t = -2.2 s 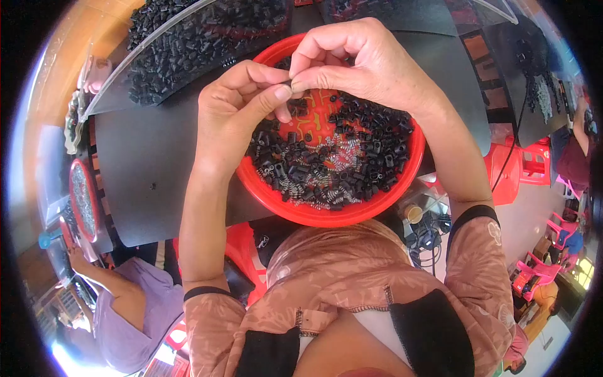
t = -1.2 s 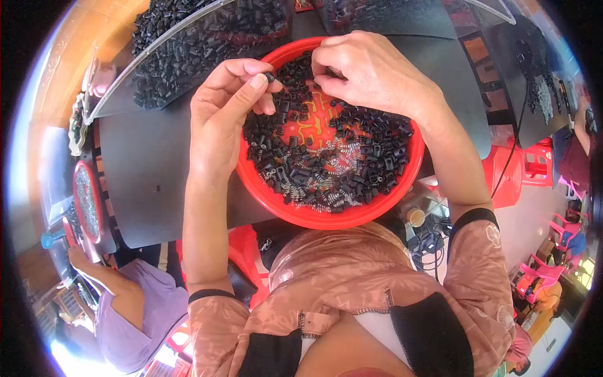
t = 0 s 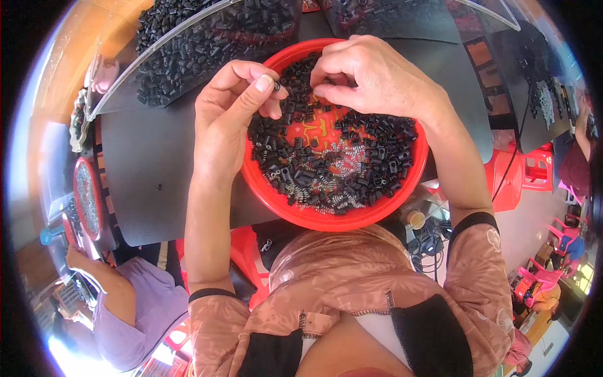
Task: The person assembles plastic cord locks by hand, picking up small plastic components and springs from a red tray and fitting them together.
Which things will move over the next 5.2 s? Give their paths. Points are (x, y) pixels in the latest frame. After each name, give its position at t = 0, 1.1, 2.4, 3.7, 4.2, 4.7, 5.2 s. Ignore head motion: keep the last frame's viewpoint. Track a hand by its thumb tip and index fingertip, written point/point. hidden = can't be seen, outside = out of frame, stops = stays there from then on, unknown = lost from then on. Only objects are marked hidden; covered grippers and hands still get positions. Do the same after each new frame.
black plastic cord lock body: (276, 86) (298, 95) (286, 80) (292, 82) (295, 85) stops
small black plastic plunger: hidden (300, 88) (289, 76) (295, 81) (297, 83) (300, 82) hidden
left hand: (265, 78)/(269, 79) (291, 95)/(299, 81) (285, 86)/(279, 78) (287, 85)/(285, 73) (290, 89)/(286, 78) (291, 86)/(299, 93) (290, 89)/(294, 105)
right hand: (328, 92)/(331, 84) (312, 92)/(306, 81) (303, 82)/(293, 73) (305, 82)/(301, 81) (307, 83)/(305, 83) (307, 82)/(304, 81) (313, 89)/(310, 86)

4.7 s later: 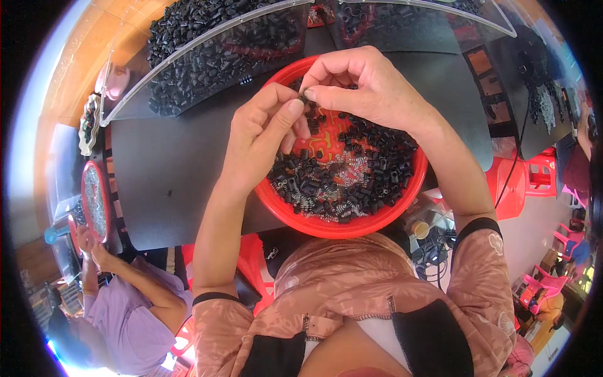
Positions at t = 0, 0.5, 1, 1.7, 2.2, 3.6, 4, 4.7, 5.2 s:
black plastic cord lock body: (303, 99) (302, 101) (305, 102) (303, 97) (311, 108) (314, 112) (314, 112) (311, 103) (310, 104)
left hand: (297, 101)/(305, 107) (296, 103)/(300, 118) (298, 105)/(296, 107) (299, 101)/(302, 108) (306, 112)/(307, 116) (312, 118)/(308, 116) (310, 120)/(307, 116) (309, 109)/(309, 108) (306, 109)/(309, 110)
right hand: (312, 97)/(310, 96) (318, 104)/(315, 101) (325, 111)/(324, 107) (315, 100)/(317, 100) (321, 107)/(318, 109) (324, 109)/(323, 112) (323, 115)/(325, 119) (323, 101)/(325, 109) (320, 105)/(332, 115)

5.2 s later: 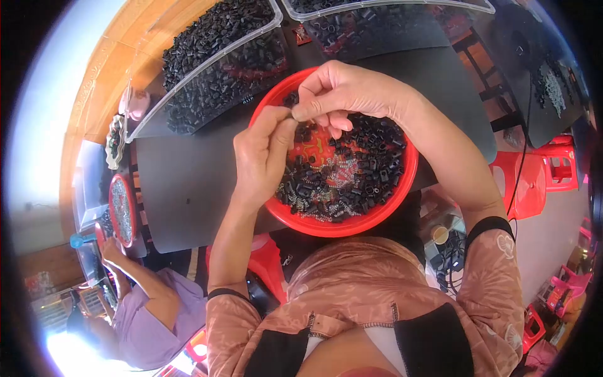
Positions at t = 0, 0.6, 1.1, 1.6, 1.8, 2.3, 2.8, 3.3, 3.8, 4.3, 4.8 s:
black plastic cord lock body: hidden hidden hidden hidden hidden hidden hidden (272, 97) (286, 106) (289, 106) (291, 110)
left hand: (289, 119)/(293, 120) (195, 62)/(209, 86) (279, 98)/(271, 114) (280, 99)/(271, 114) (279, 99)/(272, 112) (282, 101)/(274, 111) (289, 104)/(280, 104) (279, 105)/(272, 93) (287, 111)/(285, 96) stops
right hand: (295, 115)/(312, 122) (296, 103)/(298, 103) (315, 144)/(311, 142) (325, 138)/(318, 137) (329, 138)/(324, 137) (307, 134)/(308, 123) (309, 129)/(311, 116) (316, 138)/(314, 129) (324, 153)/(323, 146) (301, 107)/(307, 101) (301, 111)/(304, 105)

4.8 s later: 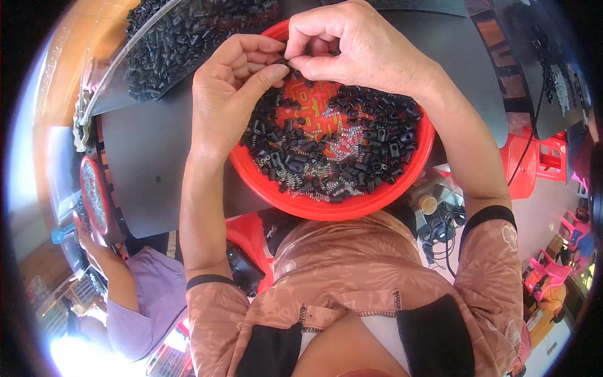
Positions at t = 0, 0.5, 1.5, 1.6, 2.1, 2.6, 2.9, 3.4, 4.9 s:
black plastic cord lock body: (282, 62) (278, 59) (274, 52) (273, 51) (276, 51) (276, 52) (276, 52) (275, 52) (265, 50)
right hand: (298, 63)/(302, 56) (290, 54)/(286, 45) (310, 82)/(307, 70) (314, 92)/(311, 79) (317, 90)/(317, 80) (316, 89)/(310, 78) (312, 89)/(311, 78) (308, 91)/(314, 75) (311, 69)/(317, 60)

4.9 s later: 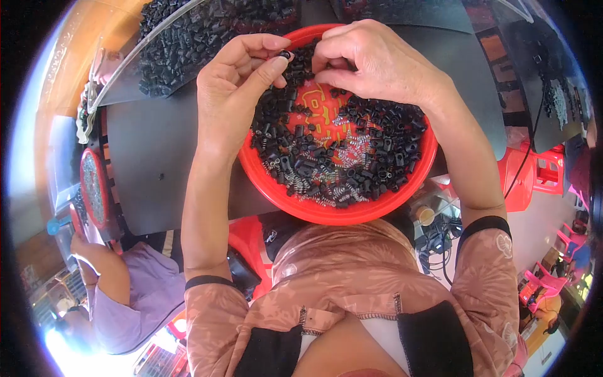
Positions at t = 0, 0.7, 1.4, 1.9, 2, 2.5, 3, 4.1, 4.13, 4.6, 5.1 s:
black plastic cord lock body: (285, 56) (290, 57) (296, 57) (300, 59) (299, 59) (299, 59) (300, 60) (301, 63) (302, 63) (296, 59) (301, 61)
left hand: (282, 61)/(283, 45) (287, 62)/(290, 47) (290, 61)/(296, 48) (293, 63)/(294, 53) (293, 63)/(294, 52) (292, 64)/(290, 54) (293, 65)/(290, 57) (294, 69)/(293, 53) (293, 68)/(293, 51) (289, 65)/(287, 41) (295, 61)/(291, 60)
right hand: (326, 77)/(332, 70) (327, 78)/(340, 69) (308, 58)/(313, 58) (309, 68)/(303, 62) (306, 68)/(301, 64) (308, 63)/(302, 60) (310, 65)/(307, 61) (317, 56)/(308, 65) (316, 56)/(308, 63) (315, 61)/(308, 57) (318, 61)/(314, 60)

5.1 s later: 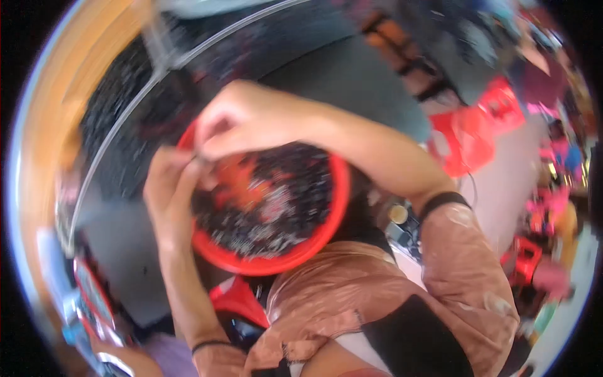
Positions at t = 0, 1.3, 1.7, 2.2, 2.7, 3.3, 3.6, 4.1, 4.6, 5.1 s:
left hand: (196, 160)/(194, 159) (204, 166)/(198, 170) (164, 155)/(191, 160) (171, 156)/(190, 162) (151, 161)/(171, 160) (148, 163)/(170, 157) (151, 159)/(169, 154) (153, 158)/(172, 152) (154, 158)/(174, 153) (184, 158)/(193, 153)
right hand: (210, 154)/(210, 151) (217, 180)/(225, 172) (281, 237)/(276, 226) (49, 209)/(46, 201) (207, 148)/(201, 140) (214, 220)/(214, 211) (207, 227)/(207, 218) (235, 168)/(238, 156) (254, 176)/(254, 166) (228, 187)/(232, 172)

